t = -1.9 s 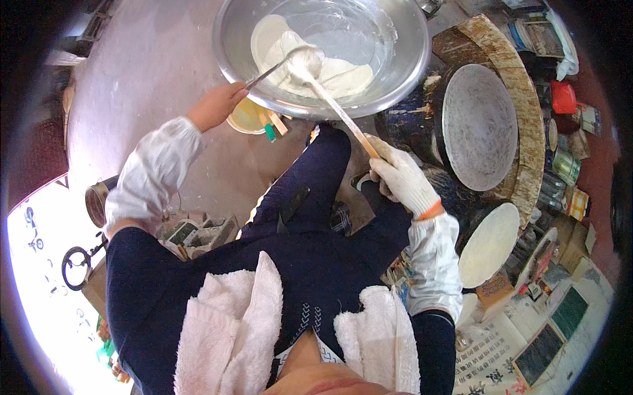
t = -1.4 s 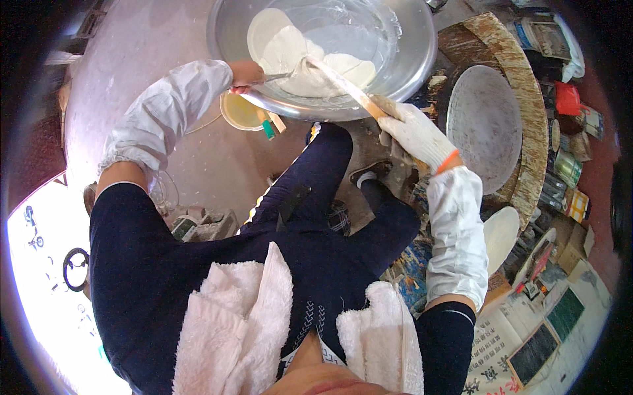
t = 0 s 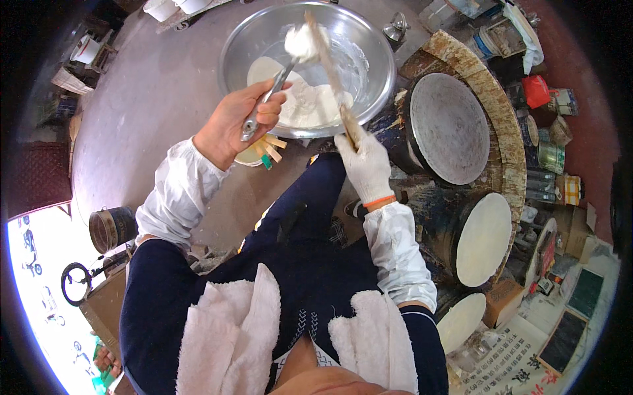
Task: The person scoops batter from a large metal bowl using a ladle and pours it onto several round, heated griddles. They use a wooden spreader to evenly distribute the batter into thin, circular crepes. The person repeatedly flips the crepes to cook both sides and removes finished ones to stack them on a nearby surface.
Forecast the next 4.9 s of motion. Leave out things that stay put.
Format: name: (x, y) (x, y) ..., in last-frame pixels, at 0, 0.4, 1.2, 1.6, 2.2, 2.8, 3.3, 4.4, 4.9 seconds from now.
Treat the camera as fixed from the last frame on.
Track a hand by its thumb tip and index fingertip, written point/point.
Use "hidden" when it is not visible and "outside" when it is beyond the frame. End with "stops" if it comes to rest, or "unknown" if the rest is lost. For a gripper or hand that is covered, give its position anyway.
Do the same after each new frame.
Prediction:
metal ladle: (283, 75) (377, 105) (472, 122) (452, 64) (317, 128) (316, 131) (313, 131) stops
long wooden spreader: (333, 79) (445, 166) (471, 184) (465, 171) (471, 185) (470, 163) (469, 148) (446, 130) (444, 109)
left hand: (268, 79)/(289, 85) (345, 111)/(364, 120) (447, 135)/(458, 118) (446, 84)/(441, 76) (317, 167)/(315, 177) (318, 176)/(320, 177) (316, 177)/(318, 178) stops
right hand: (345, 141)/(349, 112) (420, 197)/(434, 182) (455, 197)/(463, 190) (454, 174)/(455, 169) (450, 205)/(460, 203) (457, 175)/(463, 172) (461, 155)/(468, 150) (450, 162)/(451, 152) (455, 139)/(454, 128)

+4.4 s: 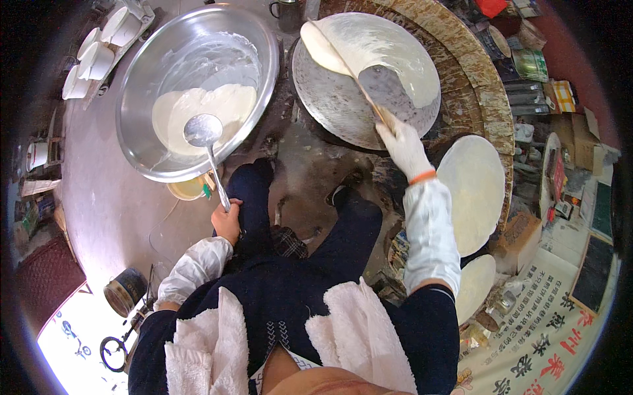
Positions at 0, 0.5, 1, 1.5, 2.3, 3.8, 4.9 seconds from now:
metal ladle: (212, 158) (212, 157) (217, 157) (215, 157) (209, 156) (230, 153) (228, 152)
long wooden spreader: (360, 86) (348, 59) (391, 101) (314, 102) (326, 130) (393, 148) (396, 122)
left hand: (234, 204)/(238, 203) (235, 203)/(238, 202) (238, 203)/(241, 202) (236, 201)/(239, 200) (232, 199)/(237, 200) (250, 198)/(249, 198) (245, 199)/(246, 198)
right hand: (380, 125)/(381, 110) (377, 91)/(373, 77) (398, 132)/(396, 127) (302, 128)/(302, 129) (311, 155)/(306, 155) (388, 191)/(393, 177) (390, 128)/(393, 122)

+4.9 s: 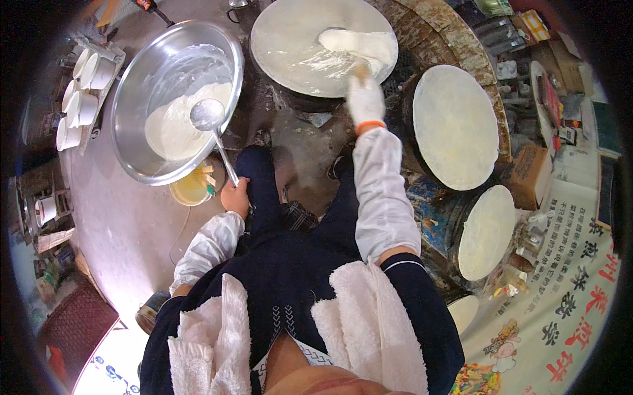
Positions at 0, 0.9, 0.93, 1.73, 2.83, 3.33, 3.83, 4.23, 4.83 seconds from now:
metal ladle: (219, 140) (266, 91) (269, 86) (290, 71) (256, 111) (386, 237) (415, 320) (403, 349) (388, 371)
long wooden spreader: (361, 69) (397, 59) (401, 56) (339, 93) (361, 126) (435, 254) (420, 320) (369, 362) (347, 387)
left hand: (243, 178)/(245, 179) (256, 119)/(270, 117) (257, 113)/(271, 111) (292, 90)/(297, 100) (233, 139)/(260, 132) (366, 241)/(382, 242) (413, 316)/(407, 318) (407, 342)/(396, 345) (396, 367)/(383, 368)
right hand: (356, 75)/(359, 71) (377, 85)/(387, 74) (378, 84)/(387, 72) (337, 122)/(340, 107) (352, 151)/(363, 133) (393, 281)/(408, 270) (380, 324)/(390, 321) (341, 352)/(346, 349) (333, 379)/(337, 373)

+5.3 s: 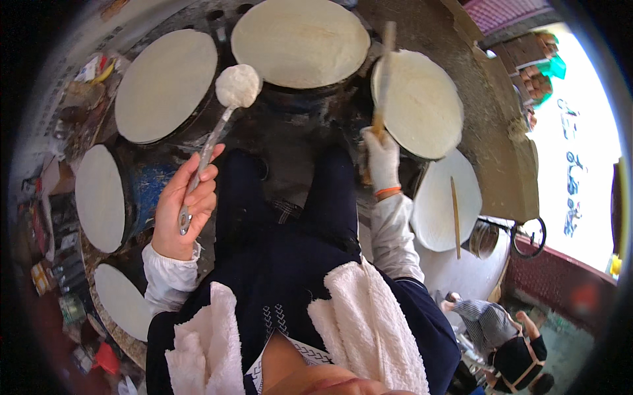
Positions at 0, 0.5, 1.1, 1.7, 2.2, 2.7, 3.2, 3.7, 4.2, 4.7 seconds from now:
metal ladle: (217, 131) (221, 116) (261, 114) (342, 119) (417, 126) (442, 114) (433, 57) (361, 91) (218, 138) (217, 141)
long wooden spreader: (382, 94) (373, 36) (429, 168) (444, 250) (457, 217) (457, 178) (431, 146) (427, 127) (434, 114) (440, 109)
thin round crepe: (419, 104) (423, 102) (476, 129) (435, 199) (449, 201) stops
left hand: (191, 158)/(219, 148) (195, 143)/(222, 134) (235, 132)/(260, 129) (315, 127)/(332, 130) (413, 126)/(416, 131) (429, 127)/(425, 121) (434, 62)/(444, 45) (350, 134)/(335, 141) (229, 182)/(229, 184) (230, 185)/(233, 182)
right hand: (367, 132)/(364, 132) (365, 73)/(387, 75) (507, 146)/(503, 146) (429, 237)/(424, 238) (444, 227)/(448, 222) (447, 192)/(448, 185) (417, 156)/(425, 152) (419, 136)/(425, 127) (420, 131)/(426, 126) (430, 128)/(435, 121)

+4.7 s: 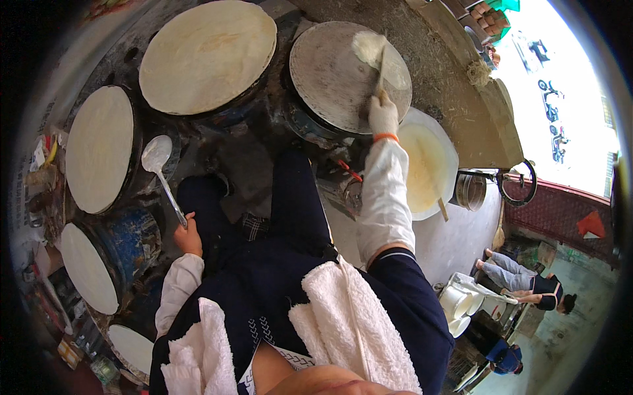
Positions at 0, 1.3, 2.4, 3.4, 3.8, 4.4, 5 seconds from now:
metal ladle: (164, 183) (166, 188) (169, 189) (163, 188) (167, 180) (176, 170) (176, 172)
long wooden spreader: (382, 74) (350, 70) (345, 115) (309, 111) (301, 120) (354, 147) (396, 119)
left hand: (190, 220)/(193, 216) (191, 225)/(192, 221) (195, 226)/(195, 221) (191, 224)/(193, 218) (192, 219)/(194, 214) (200, 211)/(201, 206) (198, 211)/(199, 208)
right hand: (374, 98)/(379, 88) (369, 98)/(367, 86) (356, 153)/(354, 141) (300, 130)/(298, 126) (299, 150)/(296, 143) (352, 181)/(358, 167) (394, 152)/(397, 143)

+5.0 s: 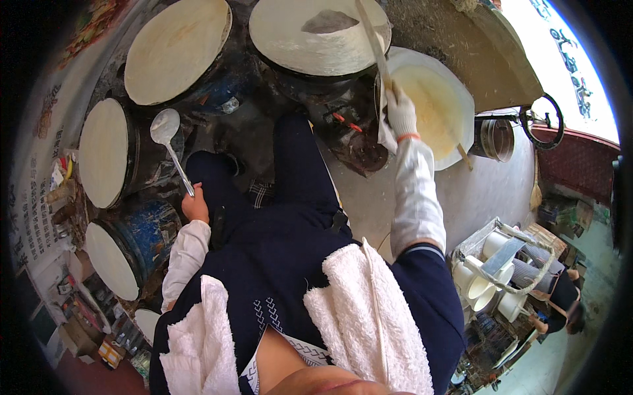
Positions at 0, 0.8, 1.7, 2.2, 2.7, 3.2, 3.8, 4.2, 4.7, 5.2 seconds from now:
metal ladle: (173, 155) (172, 156) (186, 111) (240, 40) (285, 52) (241, 41) (113, 184) (111, 201) (102, 191) (110, 178)
long wooden spreader: (379, 57) (349, 43) (345, 50) (356, 43) (319, 66) (307, 79) (203, 47) (120, 87) (117, 103) hidden
thin round crepe: (178, 49) (178, 49) (178, 49) (178, 49) (178, 49) (178, 49) (178, 49) (177, 47) (183, 44) outside
left hand: (198, 187)/(200, 185) (199, 187)/(202, 186) (192, 168)/(203, 177) (233, 62)/(244, 61) (287, 66)/(292, 74) (221, 52)/(252, 50) (118, 200)/(127, 183) (118, 225)/(123, 208) (108, 218)/(113, 200) (114, 208)/(122, 190)
right hand: (385, 92)/(389, 83) (351, 70)/(359, 59) (350, 76)/(356, 59) (355, 65)/(360, 54) (320, 100)/(321, 87) (320, 101)/(323, 81) (227, 95)/(232, 86) (140, 106)/(151, 83) (138, 94)/(143, 83) outside

